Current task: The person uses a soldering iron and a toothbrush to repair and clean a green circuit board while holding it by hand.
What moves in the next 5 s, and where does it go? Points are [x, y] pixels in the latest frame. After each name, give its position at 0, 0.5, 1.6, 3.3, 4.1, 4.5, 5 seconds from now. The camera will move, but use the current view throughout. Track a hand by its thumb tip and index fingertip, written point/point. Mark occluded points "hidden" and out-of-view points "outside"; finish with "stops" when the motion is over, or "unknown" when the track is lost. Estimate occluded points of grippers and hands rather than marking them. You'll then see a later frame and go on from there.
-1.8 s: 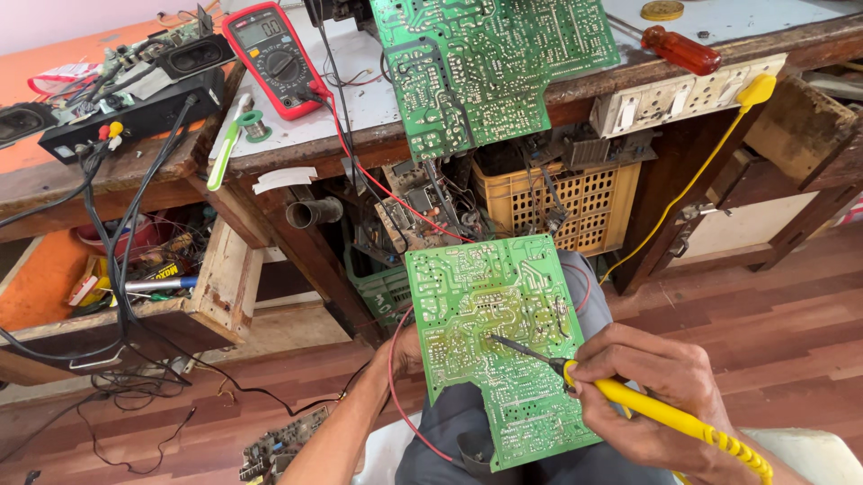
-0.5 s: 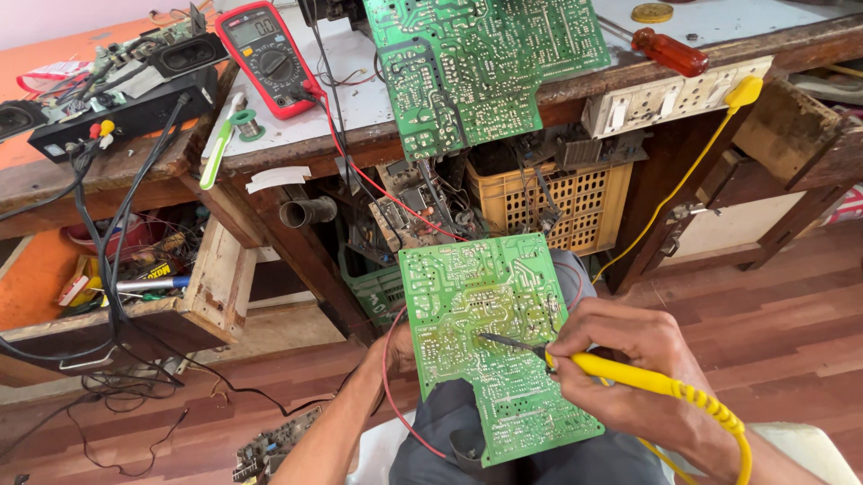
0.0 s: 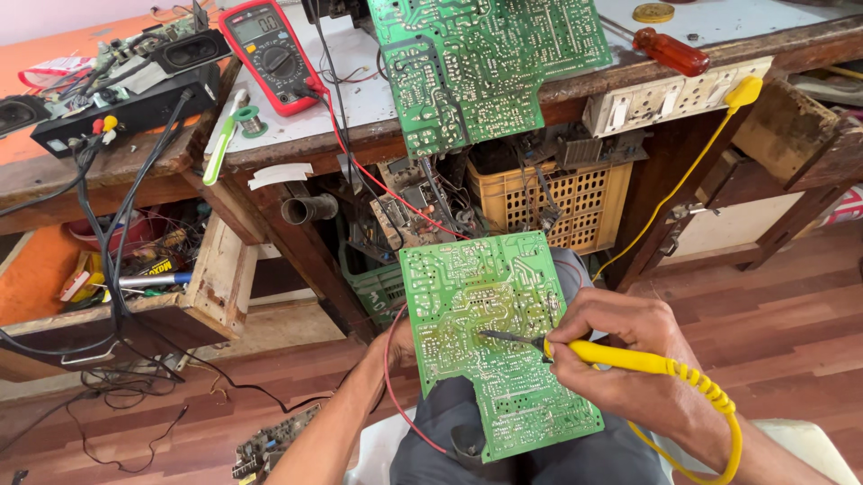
yellow soldering iron: [593, 353] [593, 361] [597, 363] [587, 332] [367, 272] [279, 243] [288, 246]
green circuit board: [494, 337] [490, 341] [494, 342] [461, 315] [474, 325] stops
left hand: [461, 341]/[477, 333] [453, 345]/[475, 324] [452, 348]/[468, 331] [452, 298]/[462, 294] [300, 368]/[301, 356] [283, 374]/[286, 350] [282, 369]/[291, 352]
right hand: [556, 349]/[560, 344] [554, 354]/[565, 348] [565, 359]/[572, 351] [606, 329]/[608, 322] [328, 284]/[323, 266] [251, 251]/[246, 241] [284, 241]/[259, 231]

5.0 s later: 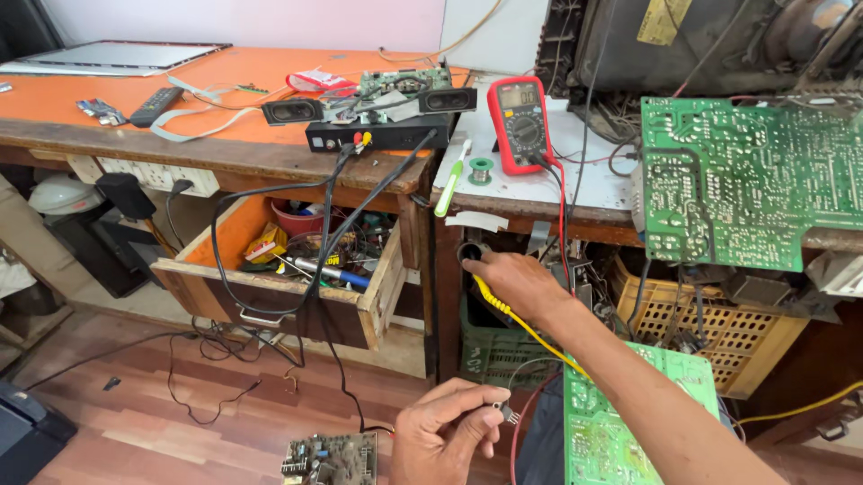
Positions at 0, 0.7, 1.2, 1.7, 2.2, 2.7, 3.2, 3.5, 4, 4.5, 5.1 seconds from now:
small black chip with metal pins: [506, 412] [627, 468] outside outside outside outside outside outside outside stops
left hand: [493, 409]/[503, 396] [615, 462]/[630, 449] outside outside outside outside outside outside stops
right hand: [488, 281]/[469, 264] outside/[644, 464] outside outside outside outside outside outside outside outside/[663, 478] outside/[672, 463]

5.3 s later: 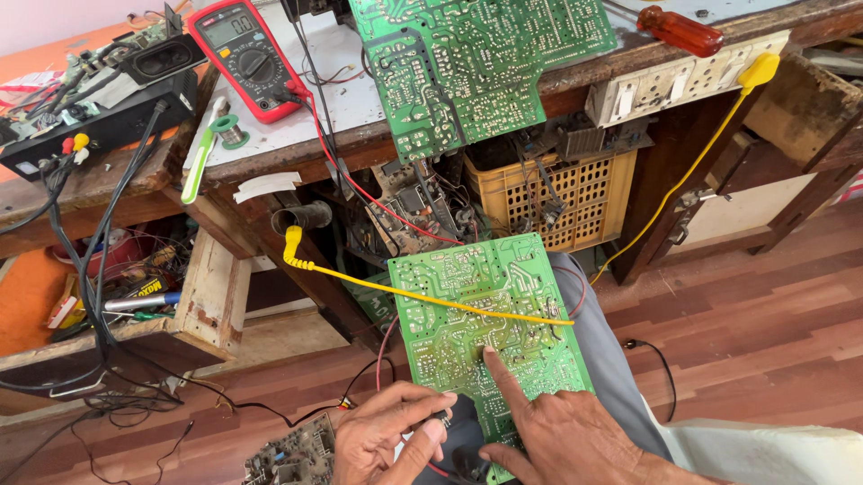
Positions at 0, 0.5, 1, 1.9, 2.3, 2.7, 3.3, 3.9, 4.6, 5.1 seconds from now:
small black chip with metal pins: [441, 416] [438, 415] [450, 414] [454, 418] [454, 418] [456, 417] [456, 424] [459, 426] [450, 412] hidden
left hand: [432, 422]/[447, 397] [431, 422]/[445, 395] [442, 420]/[453, 394] [441, 421]/[457, 398] [442, 423]/[457, 398] [441, 423]/[458, 399] [448, 433]/[453, 423] [447, 431]/[455, 441] [433, 414]/[442, 420] [414, 386]/[416, 379]
right hand: [491, 455]/[501, 343] [479, 452]/[484, 374] [515, 452]/[486, 424] [514, 454]/[479, 423] [515, 458]/[476, 426] [514, 458]/[477, 428] [515, 457]/[480, 426] [517, 460]/[481, 425] [518, 451]/[482, 419] [541, 334]/[546, 323]

